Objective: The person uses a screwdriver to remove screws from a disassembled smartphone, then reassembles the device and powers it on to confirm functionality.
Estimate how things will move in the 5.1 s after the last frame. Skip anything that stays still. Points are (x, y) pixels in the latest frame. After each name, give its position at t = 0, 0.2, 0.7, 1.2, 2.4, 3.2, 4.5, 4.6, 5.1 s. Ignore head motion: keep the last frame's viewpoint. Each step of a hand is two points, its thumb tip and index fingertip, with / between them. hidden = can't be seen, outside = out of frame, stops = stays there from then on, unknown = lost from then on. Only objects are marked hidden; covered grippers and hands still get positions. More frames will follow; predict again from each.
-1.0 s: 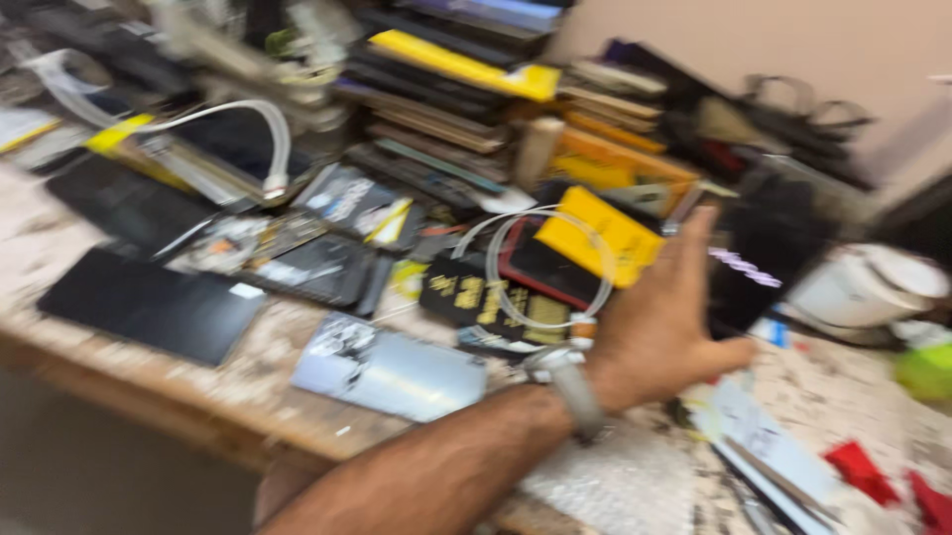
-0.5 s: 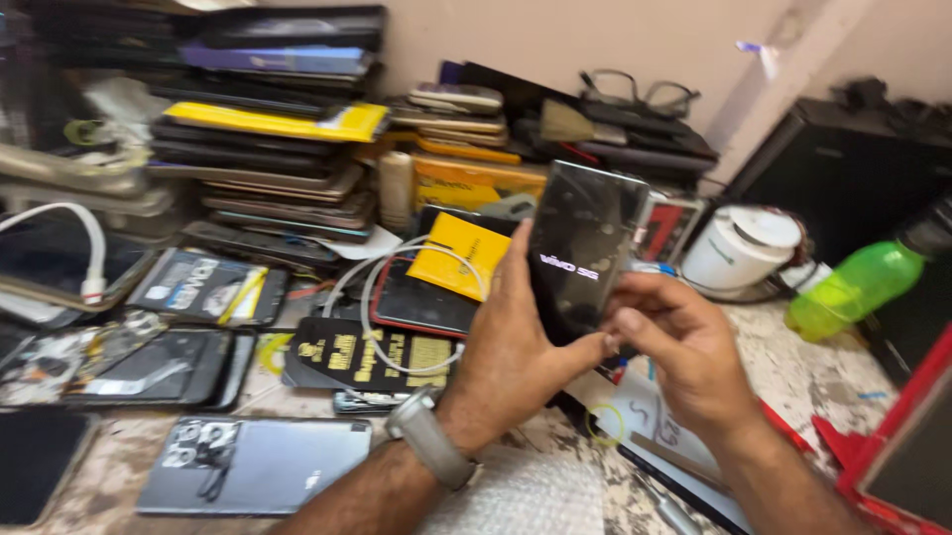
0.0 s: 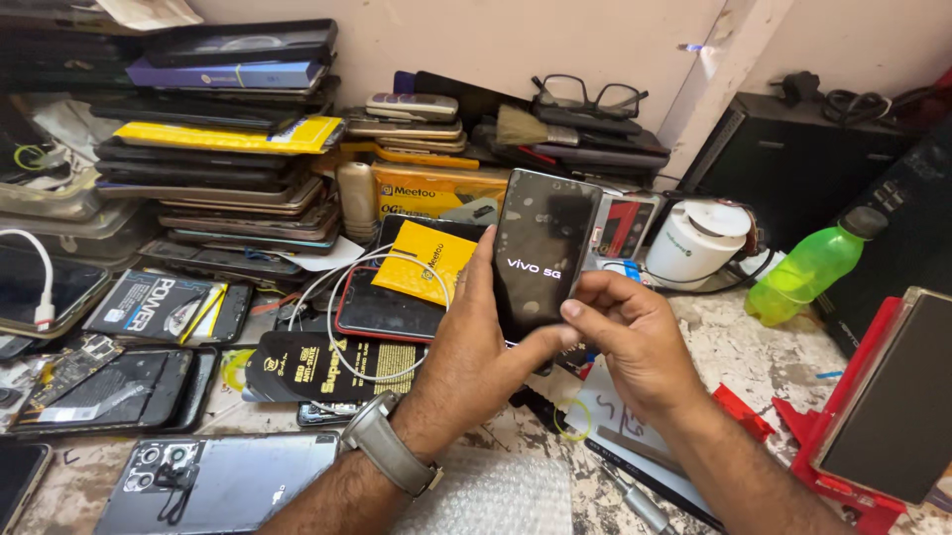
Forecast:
black Vivo smartphone: (540, 260) (540, 272) (544, 267) (543, 269) (540, 274) stops
left hand: (564, 330)/(488, 225) (514, 289)/(500, 224) (509, 282)/(507, 229) (508, 283)/(512, 238) (507, 285)/(512, 243) stops

